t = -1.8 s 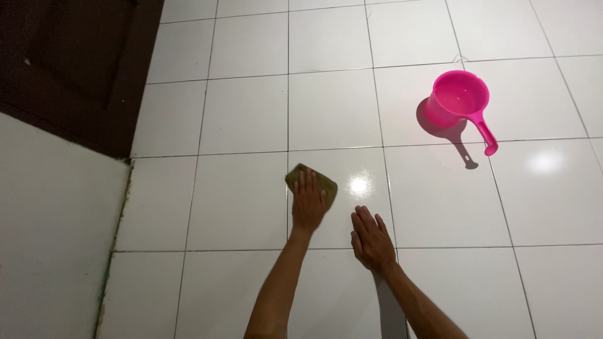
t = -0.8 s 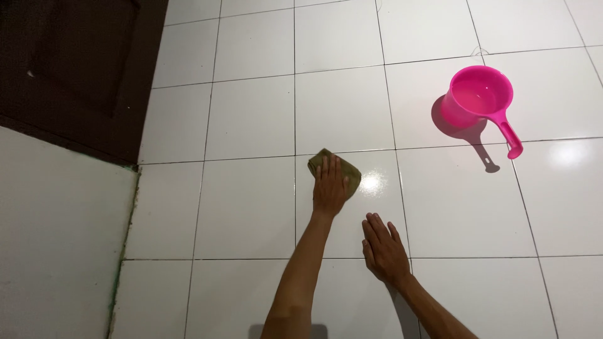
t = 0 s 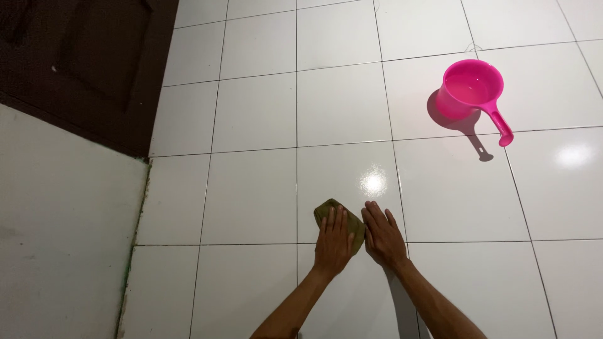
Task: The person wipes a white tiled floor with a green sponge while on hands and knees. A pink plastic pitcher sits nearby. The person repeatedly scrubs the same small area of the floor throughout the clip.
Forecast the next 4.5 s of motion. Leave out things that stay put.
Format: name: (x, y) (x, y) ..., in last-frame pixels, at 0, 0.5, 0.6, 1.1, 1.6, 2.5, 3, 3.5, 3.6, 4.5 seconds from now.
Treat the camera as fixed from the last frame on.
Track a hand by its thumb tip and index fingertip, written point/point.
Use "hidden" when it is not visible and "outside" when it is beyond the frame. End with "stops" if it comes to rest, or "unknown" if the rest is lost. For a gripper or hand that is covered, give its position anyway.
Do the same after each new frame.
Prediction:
green cleaning cloth: (339, 224) (324, 181) (318, 175) (319, 201) (325, 215) (330, 229) (334, 201) (336, 174) (335, 181) (334, 184)
left hand: (353, 232)/(346, 211) (335, 185)/(327, 168) (329, 177)/(320, 160) (332, 206)/(322, 188) (338, 220)/(329, 201) (341, 237)/(336, 216) (346, 206)/(341, 188) (346, 179)/(341, 163) (344, 186)/(341, 170) (343, 185)/(339, 172)

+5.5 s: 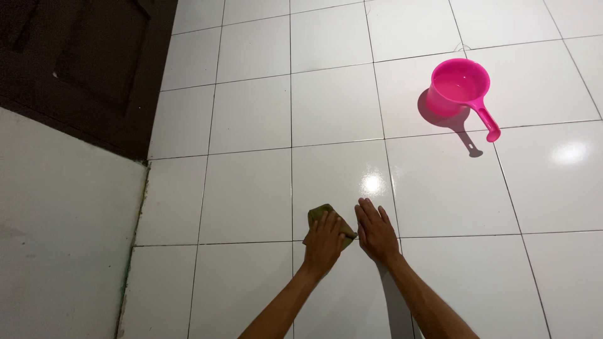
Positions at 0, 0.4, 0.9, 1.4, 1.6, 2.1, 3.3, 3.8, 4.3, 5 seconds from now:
green cleaning cloth: (330, 227) (329, 193) (335, 158) (368, 165) (327, 161) (323, 220) (303, 246) (375, 249) (385, 253) (317, 234)
left hand: (342, 234)/(340, 219) (342, 196)/(336, 181) (348, 160)/(340, 142) (379, 171)/(377, 151) (337, 165)/(333, 147) (337, 224)/(327, 207) (317, 247)/(304, 230) (391, 266)/(388, 243) (311, 263)/(307, 249) (312, 276)/(304, 259)
right hand: (359, 223)/(355, 207) (359, 223)/(355, 207) (362, 225)/(354, 206) (362, 230)/(353, 210) (360, 227)/(353, 208) (358, 223)/(354, 208) (359, 220)/(357, 207) (379, 233)/(378, 218) (367, 254)/(368, 234) (299, 240)/(295, 220)

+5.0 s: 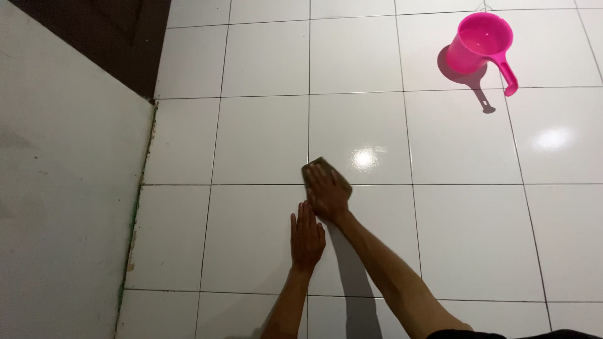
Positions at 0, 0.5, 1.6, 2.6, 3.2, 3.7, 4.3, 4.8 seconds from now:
green cleaning cloth: (326, 184) (407, 184) (403, 190) (391, 179) (331, 166) (335, 185) (380, 219) (412, 172)
right hand: (307, 189)/(305, 169) (393, 174)/(401, 158) (392, 183)/(399, 166) (376, 174)/(380, 156) (313, 165)/(315, 146) (316, 191)/(315, 170) (359, 213)/(364, 193) (396, 170)/(402, 150)

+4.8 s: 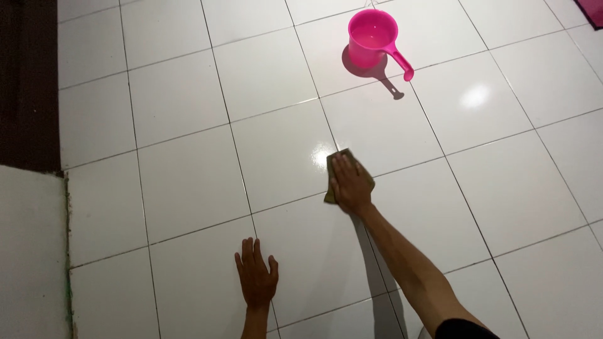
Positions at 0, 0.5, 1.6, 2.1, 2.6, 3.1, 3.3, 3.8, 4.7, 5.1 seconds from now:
green cleaning cloth: (348, 176) (348, 226) (331, 231) (369, 191) (330, 221) (386, 179) (388, 178) (340, 224) (357, 182) (307, 221)
left hand: (269, 256)/(257, 241) (266, 251)/(254, 235) (291, 251)/(278, 232) (321, 232)/(314, 211) (307, 232)/(299, 214) (313, 235)/(303, 217) (316, 236)/(306, 217) (318, 239)/(307, 221) (318, 235)/(307, 216) (292, 238)/(281, 220)
right hand: (333, 178)/(333, 158) (332, 233)/(329, 210) (315, 237)/(311, 214) (354, 190)/(356, 168) (313, 228)/(310, 204) (372, 177)/(377, 156) (372, 175)/(382, 154) (325, 230)/(320, 208) (341, 185)/(342, 163) (294, 236)/(283, 216)

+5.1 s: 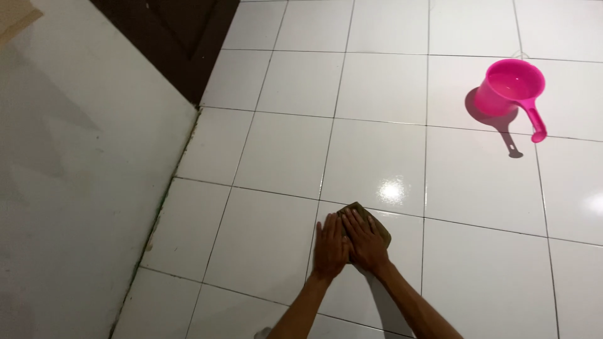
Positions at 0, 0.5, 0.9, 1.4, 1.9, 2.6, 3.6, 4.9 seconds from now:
green cleaning cloth: (363, 229) (387, 201) (332, 205) (422, 216) (364, 219) (425, 221) (350, 180) (359, 219)
left hand: (343, 237)/(340, 217) (320, 238)/(314, 220) (318, 237)/(314, 219) (319, 238)/(313, 221) (318, 241)/(313, 222) (326, 238)/(319, 220) (327, 235)/(321, 214) (331, 234)/(324, 214)
right hand: (345, 236)/(342, 215) (371, 197)/(382, 179) (313, 213)/(312, 192) (408, 208)/(419, 193) (347, 213)/(347, 200) (412, 212)/(426, 197) (338, 181)/(332, 165) (342, 226)/(338, 206)

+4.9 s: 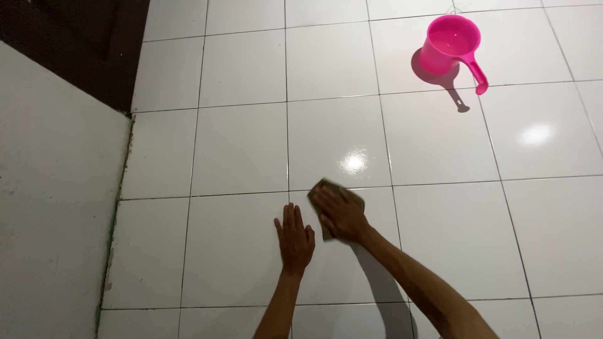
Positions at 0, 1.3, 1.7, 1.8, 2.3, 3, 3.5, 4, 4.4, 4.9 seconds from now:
green cleaning cloth: (334, 206) (346, 217) (363, 228) (368, 207) (426, 173) (329, 204) (314, 203) (388, 199) (346, 204) (424, 191)
left hand: (308, 226)/(298, 208) (348, 226)/(342, 205) (339, 231)/(334, 209) (333, 227)/(325, 206) (326, 228)/(320, 205) (278, 240)/(269, 222) (278, 238)/(274, 222) (296, 231)/(292, 212) (316, 221)/(311, 203) (314, 218)/(308, 200)
right hand: (319, 217)/(311, 197) (346, 227)/(347, 201) (354, 230)/(353, 209) (363, 211)/(365, 190) (417, 176)/(429, 160) (319, 210)/(324, 195) (302, 209)/(301, 190) (375, 202)/(380, 184) (334, 210)/(337, 190) (411, 192)/(420, 174)

